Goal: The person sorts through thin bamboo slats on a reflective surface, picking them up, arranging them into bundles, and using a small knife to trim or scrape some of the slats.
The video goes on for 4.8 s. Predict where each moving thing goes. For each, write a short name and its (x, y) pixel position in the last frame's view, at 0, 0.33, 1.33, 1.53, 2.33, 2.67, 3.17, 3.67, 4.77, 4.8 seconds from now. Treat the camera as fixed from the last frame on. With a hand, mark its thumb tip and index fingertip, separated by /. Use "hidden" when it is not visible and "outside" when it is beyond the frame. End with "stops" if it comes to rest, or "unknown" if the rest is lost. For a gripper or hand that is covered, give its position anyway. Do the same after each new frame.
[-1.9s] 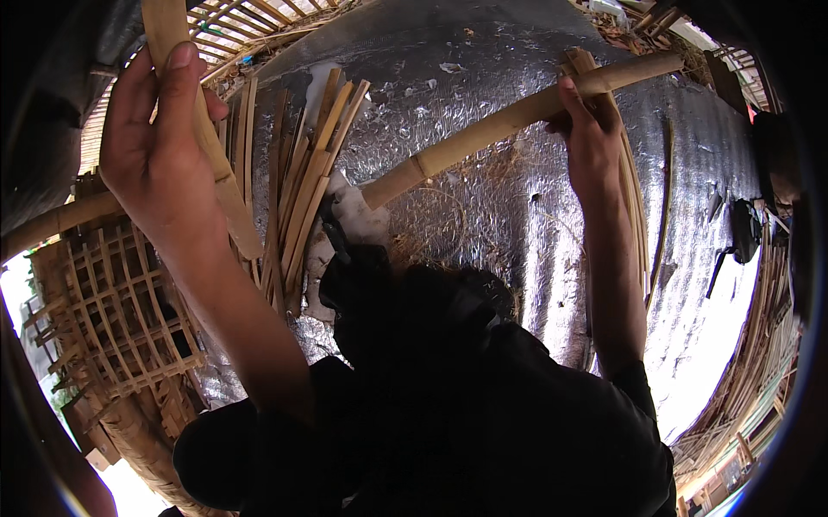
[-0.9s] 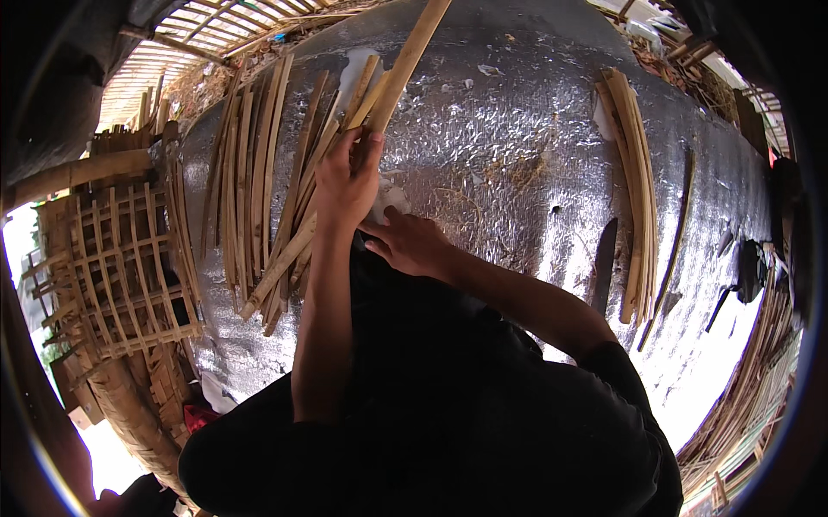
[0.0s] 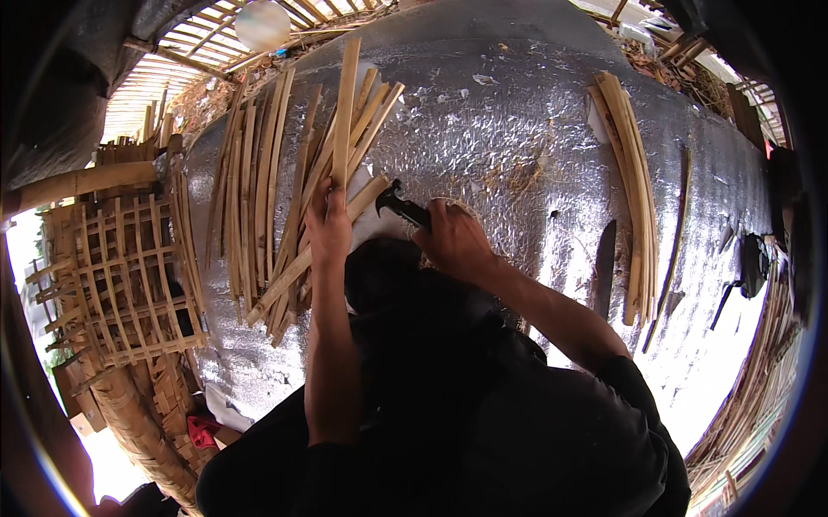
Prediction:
wide bamboo slat with a node: (343, 136) (478, 143) (507, 123) (491, 114) (483, 125) (477, 128) (478, 118) (451, 114) (436, 111) (448, 117)
black claw hammer: (411, 212) (511, 225) (510, 227) (507, 225) (506, 223) (508, 226) (508, 226) (506, 230) (485, 230) (484, 228)
left hand: (344, 190)/(340, 182) (467, 165)/(470, 144) (510, 131)/(505, 111) (496, 121)/(487, 100) (478, 185)/(457, 165) (476, 164)/(476, 167) (463, 134)/(487, 147) (461, 133)/(458, 145) (460, 143)/(438, 142) (465, 145)/(444, 144)
right hand: (423, 236)/(434, 216) (521, 253)/(530, 232) (521, 251)/(523, 226) (528, 242)/(517, 219) (527, 241)/(534, 216) (527, 250)/(543, 225) (555, 241)/(565, 222) (528, 255)/(537, 232) (504, 264)/(514, 240) (499, 260)/(509, 235)

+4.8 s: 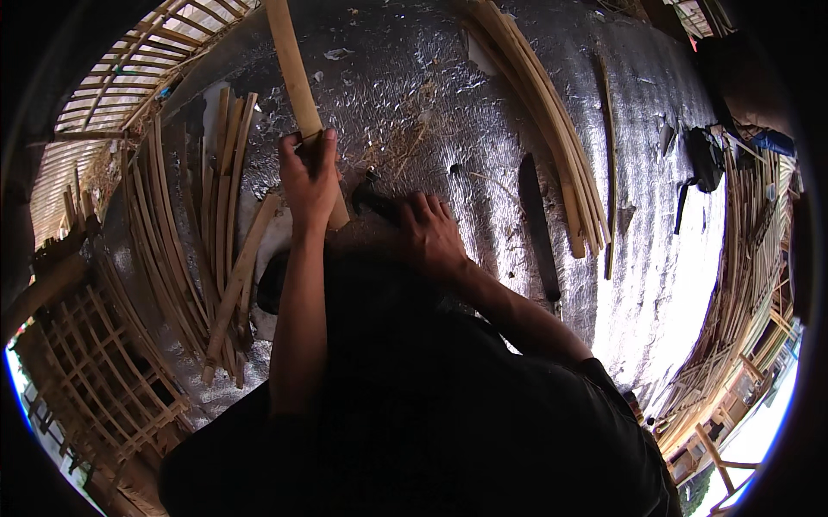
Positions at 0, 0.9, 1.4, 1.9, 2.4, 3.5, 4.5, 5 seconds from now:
wide bamboo slat with a node: (305, 110) (366, 69) hidden hidden outside (234, 157) (191, 279) (191, 279)
wide bamboo slat with a node: (237, 282) (237, 282) (237, 282) (237, 282) (237, 282) (237, 282) (237, 282) (261, 303)
black claw hammer: (386, 207) (508, 298) hidden hidden hidden hidden hidden hidden
left hand: (330, 132)/(312, 139) (396, 119)/(418, 115) (521, 76)/(479, 29) (378, 53)/(434, 44) outside (322, 415)/(305, 427) (271, 371)/(257, 367) (259, 362)/(241, 362)
right hand: (415, 233)/(416, 205) (574, 252)/(587, 232) outside outside outside (311, 148)/(310, 151) (227, 254)/(230, 248) (262, 284)/(248, 273)

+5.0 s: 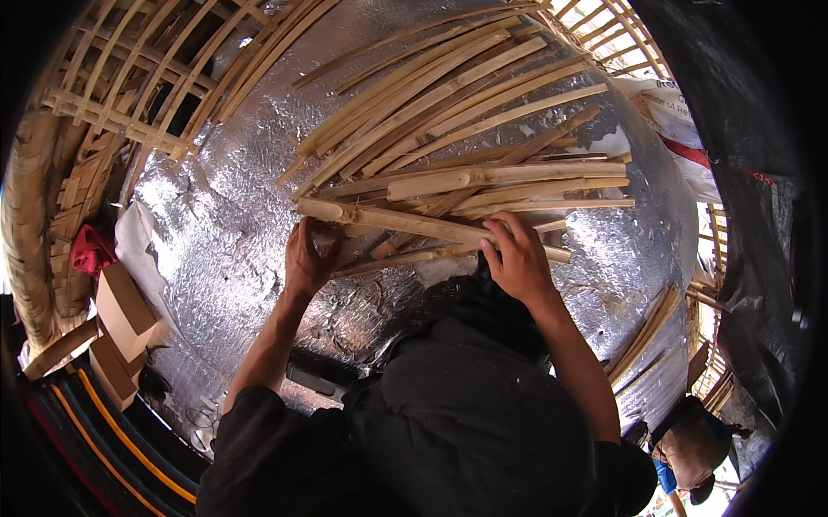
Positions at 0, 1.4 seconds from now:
wide bamboo slat with a node: (507, 174) (502, 159)
left hand: (340, 244)/(324, 219) (315, 248)/(313, 236)
right hand: (490, 242)/(494, 222) (539, 178)/(531, 170)

